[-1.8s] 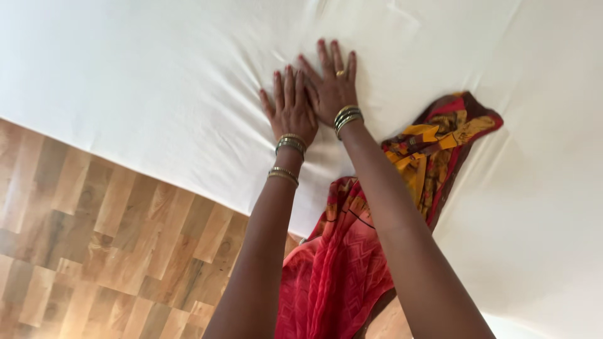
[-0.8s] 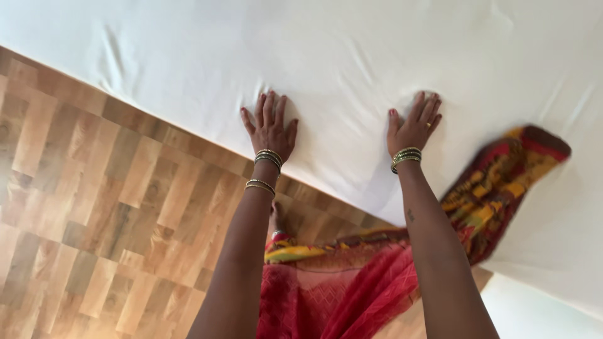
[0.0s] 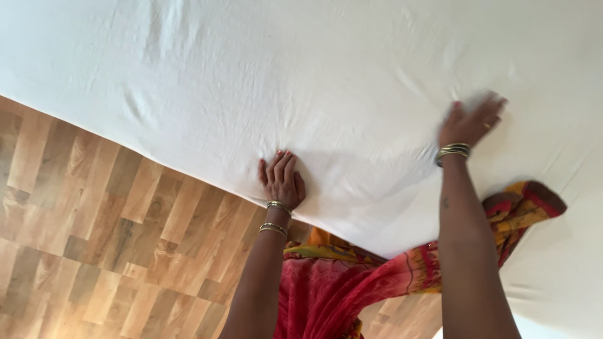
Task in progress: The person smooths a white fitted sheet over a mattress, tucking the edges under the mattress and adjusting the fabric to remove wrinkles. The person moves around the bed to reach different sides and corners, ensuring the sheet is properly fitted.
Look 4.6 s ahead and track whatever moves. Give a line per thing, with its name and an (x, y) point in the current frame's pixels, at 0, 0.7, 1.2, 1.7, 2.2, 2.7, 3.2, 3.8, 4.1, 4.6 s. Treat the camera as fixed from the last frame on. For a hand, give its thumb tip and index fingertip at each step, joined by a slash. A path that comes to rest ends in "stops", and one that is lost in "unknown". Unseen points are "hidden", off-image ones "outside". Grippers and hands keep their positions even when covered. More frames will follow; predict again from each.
white fitted sheet: (339, 108) (321, 73) (265, 64) (207, 40) (233, 10) outside stops
left hand: (295, 173)/(293, 156) (295, 174)/(290, 160) (288, 177)/(285, 156) (208, 179)/(212, 158) (133, 196)/(109, 178) (55, 333)/(46, 292) unknown
right hand: (456, 100)/(494, 93) (250, 124)/(242, 98) (224, 57)/(233, 24) (110, 139)/(88, 103) (147, 198)/(157, 174) (47, 328)/(5, 290) outside unknown

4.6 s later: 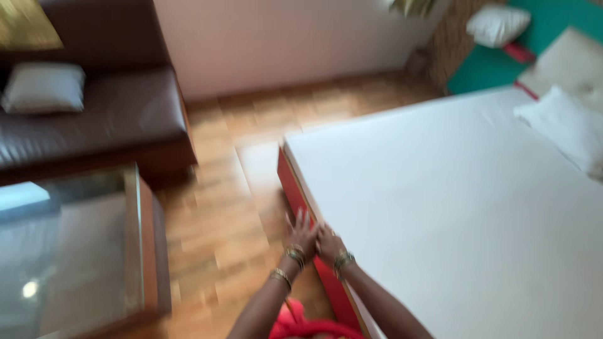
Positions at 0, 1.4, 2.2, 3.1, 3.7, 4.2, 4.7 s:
left hand: (315, 241)/(318, 221) (263, 33)/(269, 22) (321, 21)/(328, 13) (411, 23)/(421, 22) (457, 25)/(465, 22) (485, 30)/(494, 30) (504, 41)/(513, 42)
right hand: (314, 238)/(316, 224) (263, 38)/(272, 30) (322, 24)/(329, 18) (409, 29)/(419, 27) (456, 28)/(465, 25) (484, 34)/(493, 34) (501, 44)/(510, 46)

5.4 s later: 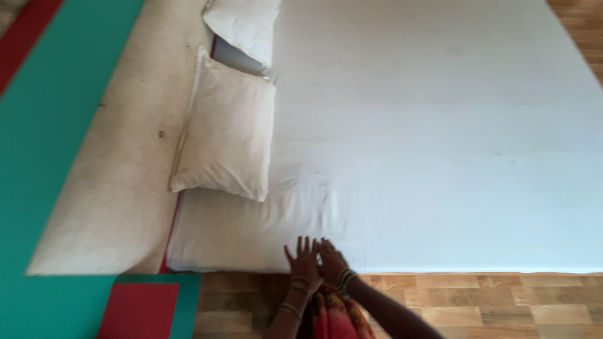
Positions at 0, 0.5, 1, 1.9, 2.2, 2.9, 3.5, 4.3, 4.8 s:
white fitted sheet: (405, 146) (405, 146) (353, 190) (342, 181) (340, 179) (336, 189) (328, 205) (302, 212) (295, 207)
left hand: (320, 272)/(313, 241) (314, 214)/(312, 197) (315, 198)/(311, 181) (311, 209)/(309, 197) (309, 208)/(307, 197) (310, 206)/(308, 193) (302, 283)/(293, 265) (195, 266)/(178, 271) (188, 254)/(178, 265)
right hand: (316, 264)/(318, 239) (313, 216)/(315, 198) (312, 196)/(313, 181) (312, 205)/(311, 194) (310, 205)/(309, 195) (310, 204)/(309, 193) (297, 284)/(296, 265) (258, 257)/(263, 237) (257, 260)/(261, 241)

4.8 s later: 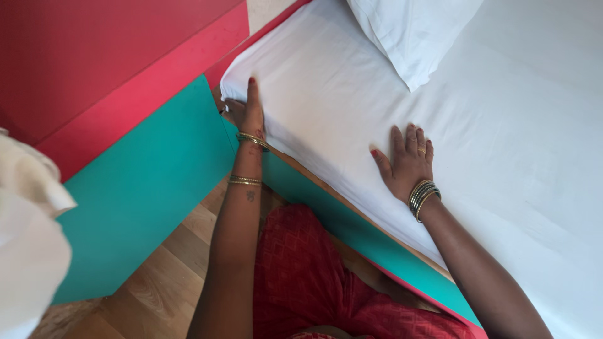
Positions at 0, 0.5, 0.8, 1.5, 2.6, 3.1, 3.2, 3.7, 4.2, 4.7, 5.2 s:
white fitted sheet: (462, 132) (467, 155) (496, 161) (528, 168) (515, 179) (544, 216) (558, 223) outside outside outside outside
left hand: (255, 83)/(225, 101) (274, 88)/(238, 104) (288, 120)/(270, 121) (328, 129)/(275, 133) (423, 219)/(402, 198) (488, 297)/(515, 268) (499, 300)/(531, 270) (541, 283)/(566, 267) (551, 296)/(589, 281) outside outside
right hand: (374, 152)/(398, 127) (382, 158)/(402, 135) (389, 158)/(407, 137) (397, 161)/(412, 141) (452, 238)/(455, 207) (538, 325)/(567, 273) (541, 325)/(573, 276) (573, 303)/(591, 270) (583, 323)/(601, 291) outside outside

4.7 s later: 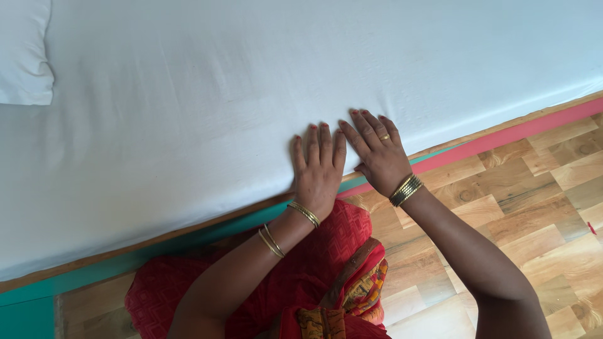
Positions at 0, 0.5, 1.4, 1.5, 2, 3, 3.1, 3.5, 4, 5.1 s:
white fitted sheet: (264, 99) (247, 80) (182, 77) (184, 63) (388, 18) stops
left hand: (337, 160)/(337, 130) (335, 165)/(337, 132) (210, 81)/(197, 52) (206, 77)/(194, 50) (271, 129)/(225, 78) outside outside outside outside outside
right hand: (357, 169)/(341, 121) (354, 156)/(346, 123) (214, 90)/(209, 60) (211, 83)/(205, 54) (258, 132)/(237, 92) outside outside outside outside outside

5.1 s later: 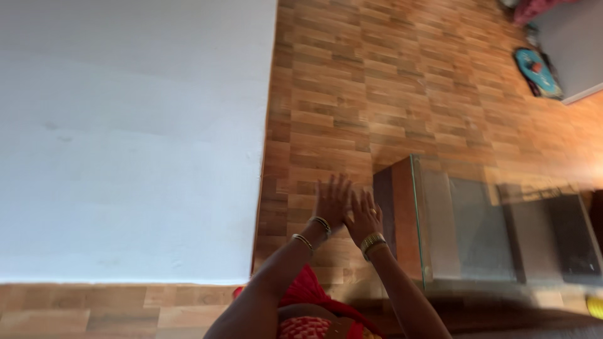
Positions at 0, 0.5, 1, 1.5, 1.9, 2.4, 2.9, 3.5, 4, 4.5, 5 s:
white fitted sheet: (127, 137) (127, 137) (127, 137) (127, 137) (127, 137) (127, 137) (127, 137) (127, 137) (127, 137) outside outside
left hand: (354, 210)/(350, 183) (309, 98)/(297, 78) (334, 20)/(327, 1) outside outside outside outside outside outside outside outside
right hand: (343, 217)/(354, 192) (309, 104)/(308, 81) (332, 25)/(336, 12) outside outside outside outside outside outside outside outside

